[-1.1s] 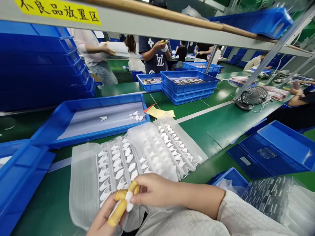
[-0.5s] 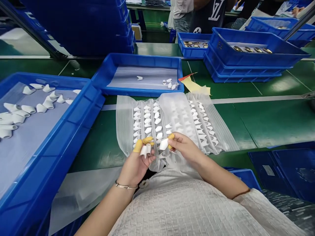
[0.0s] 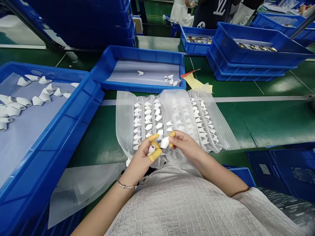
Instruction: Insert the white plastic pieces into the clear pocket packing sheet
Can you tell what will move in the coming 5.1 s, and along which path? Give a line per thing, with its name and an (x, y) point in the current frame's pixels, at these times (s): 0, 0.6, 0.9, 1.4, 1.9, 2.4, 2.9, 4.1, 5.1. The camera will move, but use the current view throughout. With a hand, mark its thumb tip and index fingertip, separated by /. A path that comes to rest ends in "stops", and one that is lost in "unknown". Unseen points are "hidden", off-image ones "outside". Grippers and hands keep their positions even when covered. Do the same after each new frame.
white plastic piece: (165, 142) (166, 144) (164, 147) (164, 147) (162, 145) (163, 147) (165, 142) (161, 146) (164, 149)
small bunch of white plastic pieces: (152, 150) (157, 157) (157, 155) (156, 154) (154, 153) (155, 155) (151, 145) (153, 153) (155, 156)
left hand: (161, 148)/(159, 138) (163, 151)/(163, 151) (164, 152)/(166, 144) (163, 152)/(165, 143) (162, 151)/(162, 141) (162, 151)/(163, 148) (147, 138)/(153, 136) (165, 150)/(165, 139) (167, 154)/(166, 146)
right hand: (168, 138)/(170, 142) (160, 147)/(171, 146) (168, 133)/(170, 142) (166, 140)/(169, 143) (166, 141)/(168, 143) (166, 140)/(170, 146) (168, 140)/(170, 144) (166, 147)/(165, 151) (169, 136)/(172, 144)

